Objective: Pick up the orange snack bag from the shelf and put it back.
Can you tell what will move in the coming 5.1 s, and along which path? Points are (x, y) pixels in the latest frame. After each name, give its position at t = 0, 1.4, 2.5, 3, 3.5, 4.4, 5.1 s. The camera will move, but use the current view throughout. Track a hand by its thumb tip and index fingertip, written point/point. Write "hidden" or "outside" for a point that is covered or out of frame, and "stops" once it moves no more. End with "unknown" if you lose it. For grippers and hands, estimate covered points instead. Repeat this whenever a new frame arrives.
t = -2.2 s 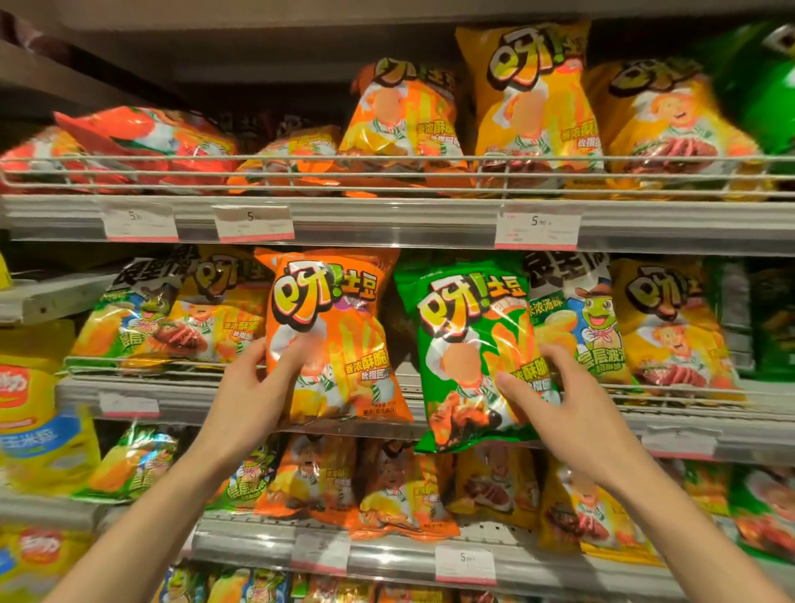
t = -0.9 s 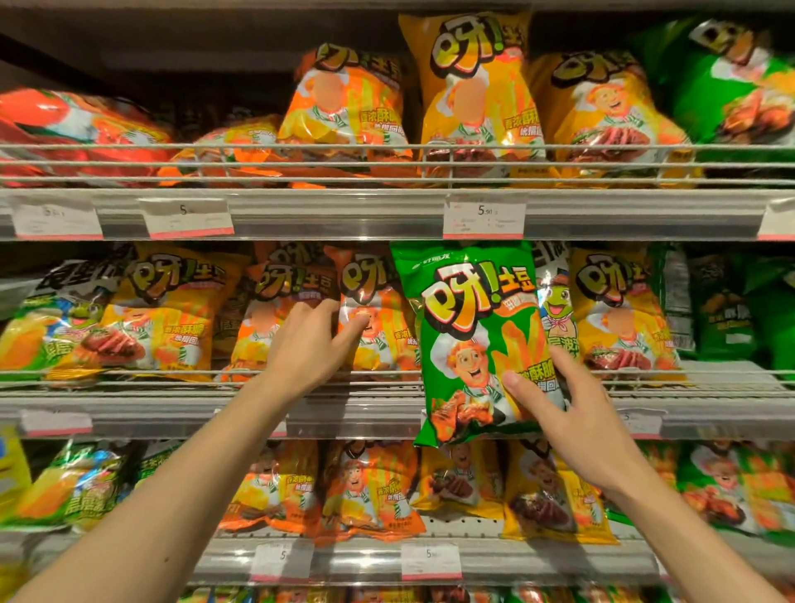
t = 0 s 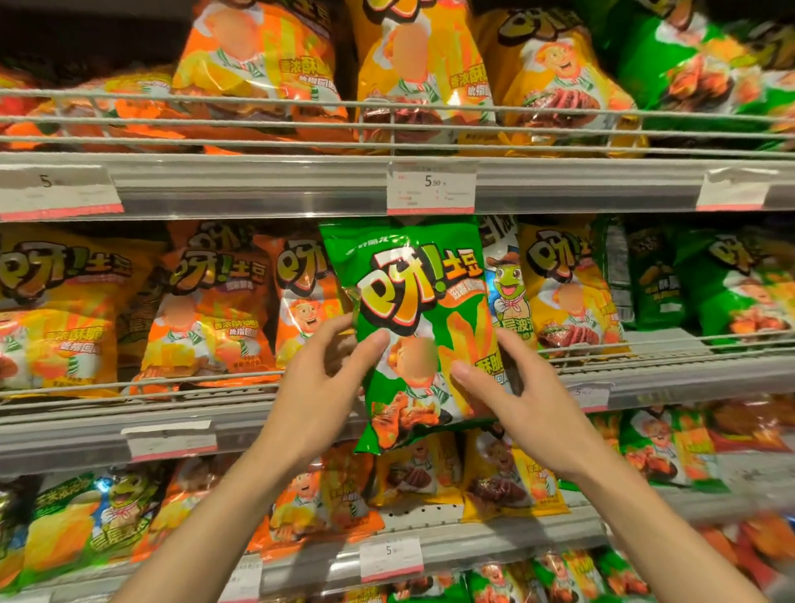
green potato snack bag: (419, 331) (688, 276) (666, 287) stops
white and green corn snack bag with frog: (507, 288) (507, 288) (507, 288) (507, 288) (469, 286) (493, 296) (440, 231)
left hand: (386, 339)/(376, 320) (588, 326)/(569, 299) (594, 330)/(587, 301) (445, 309)/(412, 297) (436, 279)/(406, 282) (455, 296)/(426, 301) (422, 286)/(388, 300)
right hand: (458, 363)/(458, 327) (711, 255)/(698, 276) (668, 301)/(686, 271) (520, 315)/(530, 302) (490, 295)/(496, 288) (513, 327)/(501, 303) (480, 319)/(479, 318)

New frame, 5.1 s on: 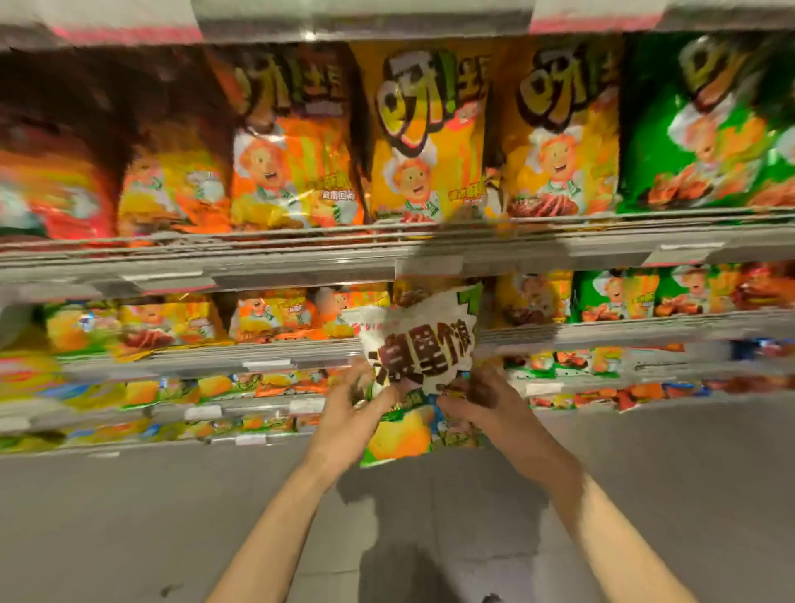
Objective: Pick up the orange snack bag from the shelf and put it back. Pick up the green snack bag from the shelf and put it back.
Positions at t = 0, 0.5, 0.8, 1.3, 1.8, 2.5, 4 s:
white and green corn snack bag with frog: (417, 375) (339, 329) (225, 322) (61, 321) (73, 366) (91, 392) (172, 301)
yellow potato snack bag: (171, 321) (171, 321) (171, 321) hidden hidden (162, 311) (248, 346)
left hand: (408, 385)/(390, 388) (319, 344)/(286, 319) (194, 337)/(170, 316) outside/(24, 314) (101, 425)/(60, 365) (85, 425)/(39, 396) (156, 320)/(118, 290)
right hand: (436, 399)/(443, 372) (377, 359)/(381, 321) (250, 356)/(269, 314) (92, 364)/(118, 330) (90, 389)/(105, 359) (162, 324)/(216, 302) (271, 362)/(311, 322)

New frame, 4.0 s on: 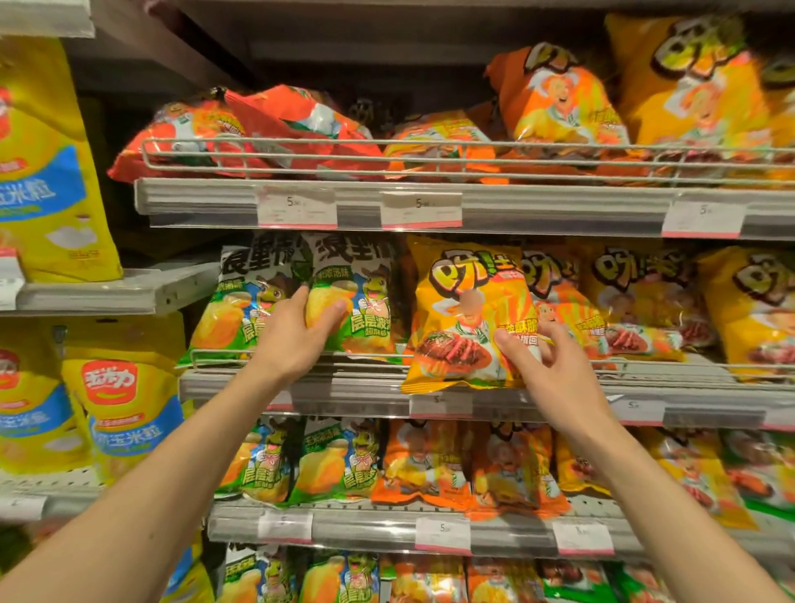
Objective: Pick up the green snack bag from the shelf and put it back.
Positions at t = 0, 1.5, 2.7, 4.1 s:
white and green corn snack bag with frog: (350, 298) (366, 302) stops
yellow potato snack bag: (470, 313) (693, 311) (699, 303) (683, 299)
left hand: (343, 299)/(300, 279) (561, 347)/(535, 303) (559, 347)/(534, 306) (560, 348)/(529, 314)
right hand: (503, 331)/(531, 312) (721, 333)/(734, 327) (703, 330)/(750, 304) (638, 334)/(696, 292)

